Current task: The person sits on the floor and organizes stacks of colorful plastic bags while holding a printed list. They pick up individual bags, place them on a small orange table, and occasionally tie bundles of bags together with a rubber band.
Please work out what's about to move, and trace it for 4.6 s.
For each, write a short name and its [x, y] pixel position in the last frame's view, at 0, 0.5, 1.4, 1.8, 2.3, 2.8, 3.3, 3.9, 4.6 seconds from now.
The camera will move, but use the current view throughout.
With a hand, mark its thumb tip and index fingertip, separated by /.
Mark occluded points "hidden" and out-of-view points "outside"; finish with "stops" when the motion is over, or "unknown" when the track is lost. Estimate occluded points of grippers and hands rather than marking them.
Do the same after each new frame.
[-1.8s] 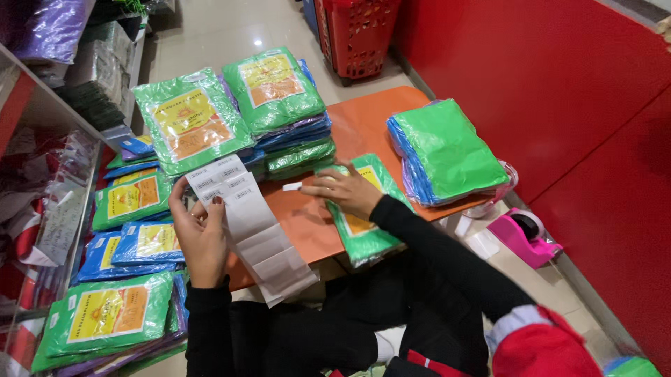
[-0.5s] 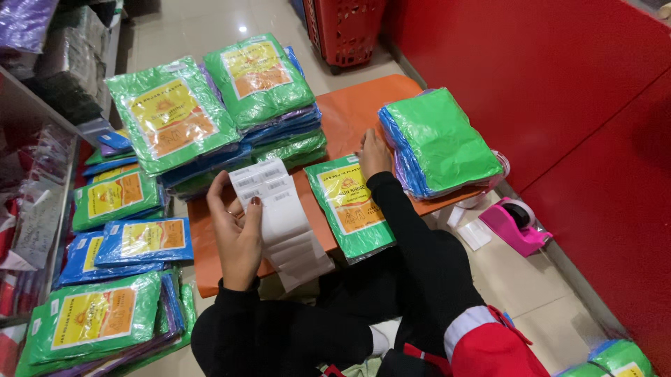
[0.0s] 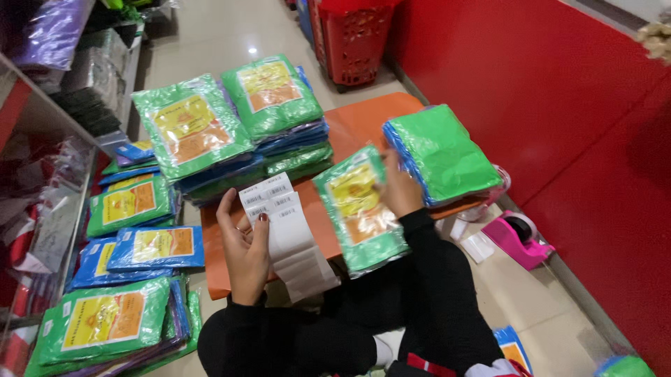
white barcode label strip: [286, 235] [289, 226] [330, 233] [328, 234] [331, 228] [313, 235] [275, 248] stops
green plastic packet: [360, 209] [356, 114] [349, 129] stops
green plastic packet: [445, 152] [445, 152] [445, 152] [445, 152] [445, 152] [422, 181] [365, 224] [341, 224] [349, 236]
small white barcode sticker: hidden hidden hidden hidden hidden [446, 156] [296, 146] [373, 185] [333, 184]
left hand: [261, 218]/[231, 192] [268, 216]/[244, 189] [306, 205]/[273, 186] [308, 196]/[280, 172] [314, 195]/[319, 185] [292, 200]/[297, 191] [252, 216]/[256, 205] [262, 214]/[250, 201] [270, 225]/[256, 211]
right hand: [375, 187]/[384, 156] [376, 93]/[370, 88] [334, 204]/[335, 191] [334, 208]/[334, 205] [401, 182]/[404, 176] [455, 214]/[459, 171] [356, 178]/[311, 150] [375, 210]/[371, 191] [336, 179]/[336, 175]

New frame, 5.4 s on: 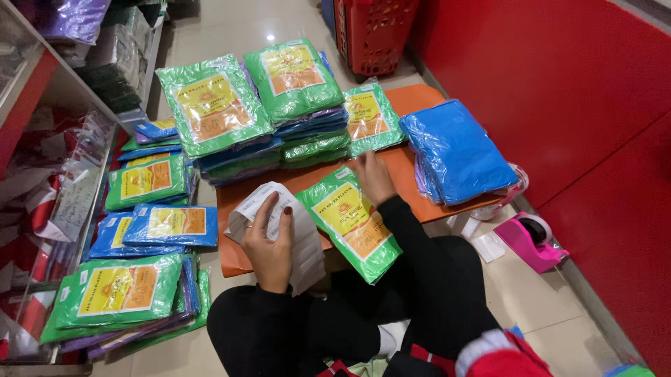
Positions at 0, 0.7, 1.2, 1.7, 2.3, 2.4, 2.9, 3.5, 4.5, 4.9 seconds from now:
white barcode label strip: [290, 232] [300, 209] [302, 206] [343, 212] [343, 214] [341, 216] [340, 220] [295, 234] [297, 242] [298, 245]
green plastic packet: [351, 221] [403, 84] [364, 109] [376, 107] stops
blue plastic packet: [457, 150] [457, 150] [457, 150] [457, 150] [457, 150] [457, 150] [468, 151] [454, 168] [365, 225] [362, 227]
small white barcode sticker: [343, 173] [431, 23] hidden hidden hidden hidden hidden hidden hidden hidden
small white barcode sticker: hidden hidden hidden hidden [398, 191] [448, 145] [472, 171] hidden [367, 172] [362, 174]
left hand: [288, 210]/[277, 193] [286, 194]/[282, 178] [286, 190]/[292, 172] [320, 185]/[324, 159] [311, 188]/[318, 167] [309, 190]/[316, 171] [305, 196]/[312, 179] [254, 210]/[260, 192] [270, 234]/[276, 219] [275, 234]/[281, 221]
right hand: [351, 179]/[362, 162] [427, 79]/[422, 63] [386, 92]/[375, 79] [343, 180]/[335, 167] [398, 200]/[404, 186] [424, 192]/[444, 158] [484, 199]/[476, 183] [496, 76]/[496, 68] [376, 165]/[377, 174] [352, 176]/[371, 172]

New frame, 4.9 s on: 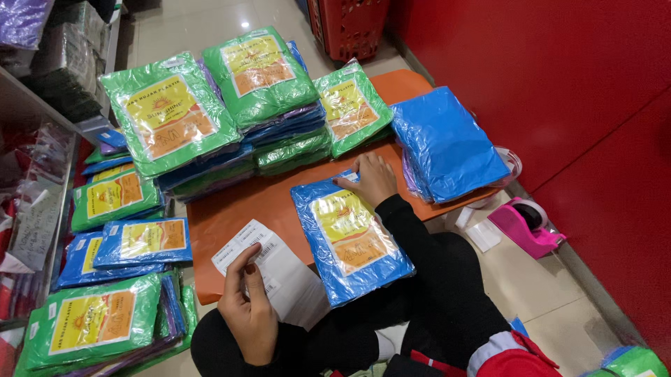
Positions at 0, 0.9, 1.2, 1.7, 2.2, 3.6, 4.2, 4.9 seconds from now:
white barcode label strip: [279, 274] [284, 277] [282, 250] [295, 239] [306, 237] [336, 226] [303, 232] [285, 250]
blue plastic packet: [351, 234] [394, 104] [353, 80] [348, 105] stops
blue plastic packet: [449, 142] [449, 142] [449, 142] [449, 142] [449, 142] [449, 142] [453, 139] [417, 221]
small white barcode sticker: [347, 176] [416, 27] hidden hidden hidden hidden hidden hidden
left hand: [251, 265]/[256, 249] [247, 267]/[253, 252] [266, 249]/[272, 236] [268, 219]/[268, 199] [285, 227]/[276, 196] [294, 208]/[297, 180] [248, 210]/[252, 184] [228, 229]/[236, 208]
right hand: [337, 180]/[357, 173] [431, 95]/[437, 73] [381, 66]/[373, 52] [308, 207]/[302, 198] [307, 251]/[302, 250] [328, 231]/[325, 228] [454, 199]/[441, 174] [383, 145]/[374, 105]

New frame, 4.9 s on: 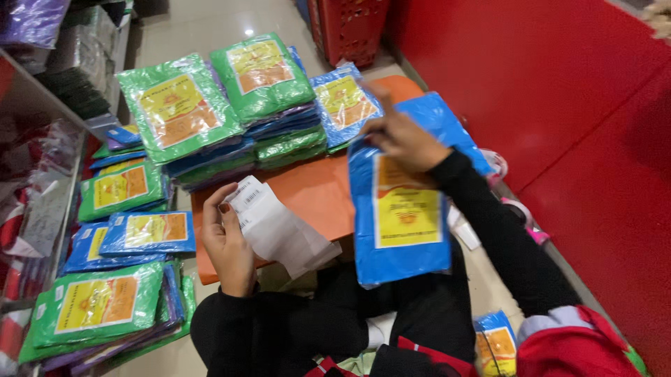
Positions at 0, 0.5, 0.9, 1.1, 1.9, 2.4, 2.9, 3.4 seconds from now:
white barcode label strip: [278, 227] [241, 243] [243, 249] [232, 259] [242, 263] [258, 269] [271, 261] [277, 239]
blue plastic packet: [401, 209] [339, 201] [336, 214] [342, 225] [343, 231] [336, 228] [376, 118] [347, 102]
small white barcode sticker: hidden hidden [302, 161] [311, 172] [306, 184] [304, 181] [379, 44] [345, 66]
left hand: [228, 207]/[235, 188] [177, 224]/[186, 210] [189, 237]/[196, 219] [174, 247]/[184, 231] [213, 260]/[223, 247] [227, 265]/[239, 247] [240, 259]/[248, 244] [250, 232]/[261, 219]
right hand: [368, 138]/[360, 101] [395, 187]/[401, 159] [302, 157]/[306, 161] [317, 172]/[316, 174] [301, 187]/[312, 179] [320, 181]/[320, 158] [389, 97]/[398, 78] [360, 82]/[365, 62]

